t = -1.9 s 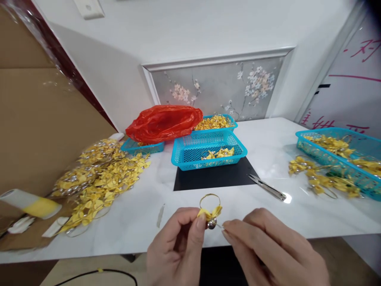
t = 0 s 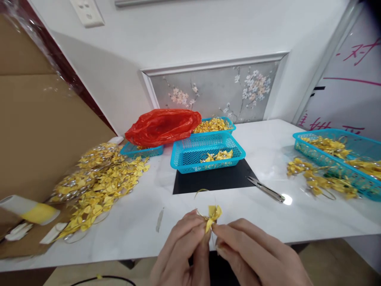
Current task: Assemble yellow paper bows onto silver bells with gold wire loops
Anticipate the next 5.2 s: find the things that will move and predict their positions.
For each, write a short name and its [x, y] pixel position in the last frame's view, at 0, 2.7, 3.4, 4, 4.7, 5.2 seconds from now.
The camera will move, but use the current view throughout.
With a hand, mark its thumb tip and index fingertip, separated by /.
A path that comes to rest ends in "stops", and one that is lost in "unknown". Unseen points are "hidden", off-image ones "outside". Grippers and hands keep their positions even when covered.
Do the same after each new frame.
yellow bow with silver bell and gold loop: [211, 217] [212, 228] [212, 229] [215, 226] [219, 222] [221, 221]
left hand: [201, 234]/[212, 231] [205, 221]/[205, 231] [220, 236]/[207, 227] [218, 239]/[200, 205] [208, 220]/[213, 210] [220, 221]/[210, 209]
right hand: [226, 240]/[210, 232] [267, 172]/[267, 177] [218, 219]/[223, 241] [222, 216]/[226, 235] [223, 212]/[220, 223] [215, 202]/[216, 217]

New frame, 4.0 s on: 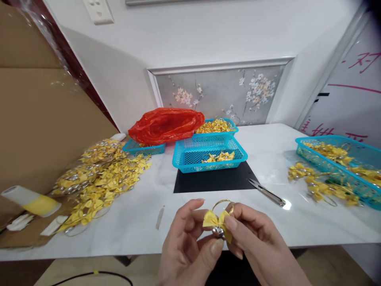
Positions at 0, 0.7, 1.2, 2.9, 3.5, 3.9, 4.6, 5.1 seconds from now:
yellow bow with silver bell and gold loop: [218, 224] [222, 221] [223, 221] [207, 213] [206, 216] [207, 217] [205, 218] [205, 210]
left hand: [221, 237]/[203, 203] [210, 218]/[215, 210] [223, 220]/[212, 208] [220, 224]/[222, 233] [209, 224]/[209, 242] [205, 219]/[205, 238] [203, 215]/[207, 229] [209, 220]/[212, 229]
right hand: [225, 215]/[228, 235] [226, 211]/[222, 222] [217, 202]/[218, 216] unknown

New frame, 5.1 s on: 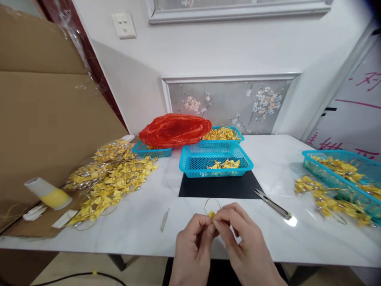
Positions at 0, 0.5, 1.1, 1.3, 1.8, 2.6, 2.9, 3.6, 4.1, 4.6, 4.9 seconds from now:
yellow bow with silver bell and gold loop: [212, 214] [215, 220] [216, 216] [211, 216] [214, 219] [217, 230] [218, 227] [203, 212] [221, 228] [220, 222] [219, 225]
left hand: [216, 223]/[218, 233] [213, 220]/[212, 232] [216, 220]/[210, 231] [215, 212]/[200, 230] [216, 217]/[200, 232] [219, 226]/[209, 255] [220, 226]/[199, 245] [205, 209]/[190, 231] [220, 227]/[203, 246] [221, 219]/[205, 234] [222, 219]/[207, 223]
right hand: [220, 221]/[213, 227] [248, 192]/[248, 195] [261, 191]/[261, 191] [260, 195]/[259, 197] [240, 215]/[230, 215] [223, 222]/[226, 237] [220, 215]/[226, 231] [237, 242]/[248, 272] [273, 206]/[268, 226] [286, 207]/[281, 226] [283, 207]/[280, 228]

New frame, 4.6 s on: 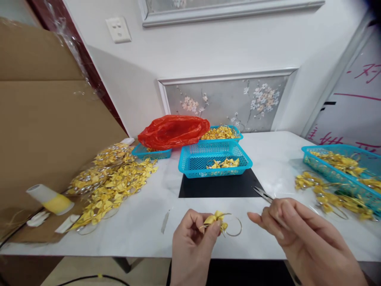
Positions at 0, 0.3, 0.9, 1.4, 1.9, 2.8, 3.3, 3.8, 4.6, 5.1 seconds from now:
yellow bow with silver bell and gold loop: [218, 222] [218, 225] [209, 220] [211, 217] [219, 222] [218, 219] [218, 221] [220, 220] [217, 221] [225, 224]
metal thread snips: [264, 195] [264, 195] [264, 195] [264, 195] [269, 193] [253, 226] [242, 219] [241, 218] [270, 204] [285, 196]
left hand: [220, 219]/[204, 235] [221, 219]/[206, 224] [210, 215]/[197, 224] [210, 219]/[205, 223] [220, 225]/[221, 214] [217, 227]/[214, 209] [212, 230]/[211, 211] [217, 229]/[218, 210] [213, 216]/[220, 212] [209, 221]/[224, 211]
right hand: [283, 205]/[279, 225] [281, 205]/[278, 226] [319, 198]/[317, 205] [288, 194]/[282, 200] [270, 191]/[263, 184] [256, 240]/[237, 222] [247, 224]/[234, 220] [245, 220]/[235, 226] [260, 198]/[252, 196] [229, 220]/[228, 238]

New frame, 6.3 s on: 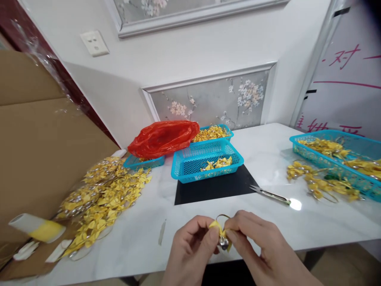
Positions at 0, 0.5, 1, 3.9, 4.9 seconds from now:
yellow bow with silver bell and gold loop: [222, 235] [223, 241] [223, 239] [180, 256] [175, 243]
left hand: [221, 225]/[221, 237] [217, 227]/[220, 249] [218, 228]/[219, 247] [172, 252]/[176, 252] [167, 240]/[169, 244]
right hand: [229, 231]/[226, 247] [222, 226]/[228, 242] [229, 222]/[223, 222] unknown

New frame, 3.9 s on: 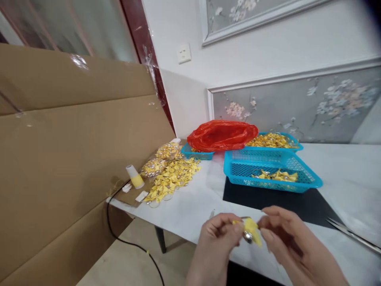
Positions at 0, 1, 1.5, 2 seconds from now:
yellow bow with silver bell and gold loop: [249, 230] [238, 219] [237, 219] [184, 191]
left hand: [245, 223]/[242, 226] [235, 213]/[233, 217] [234, 212]/[233, 217] [181, 185]/[180, 183]

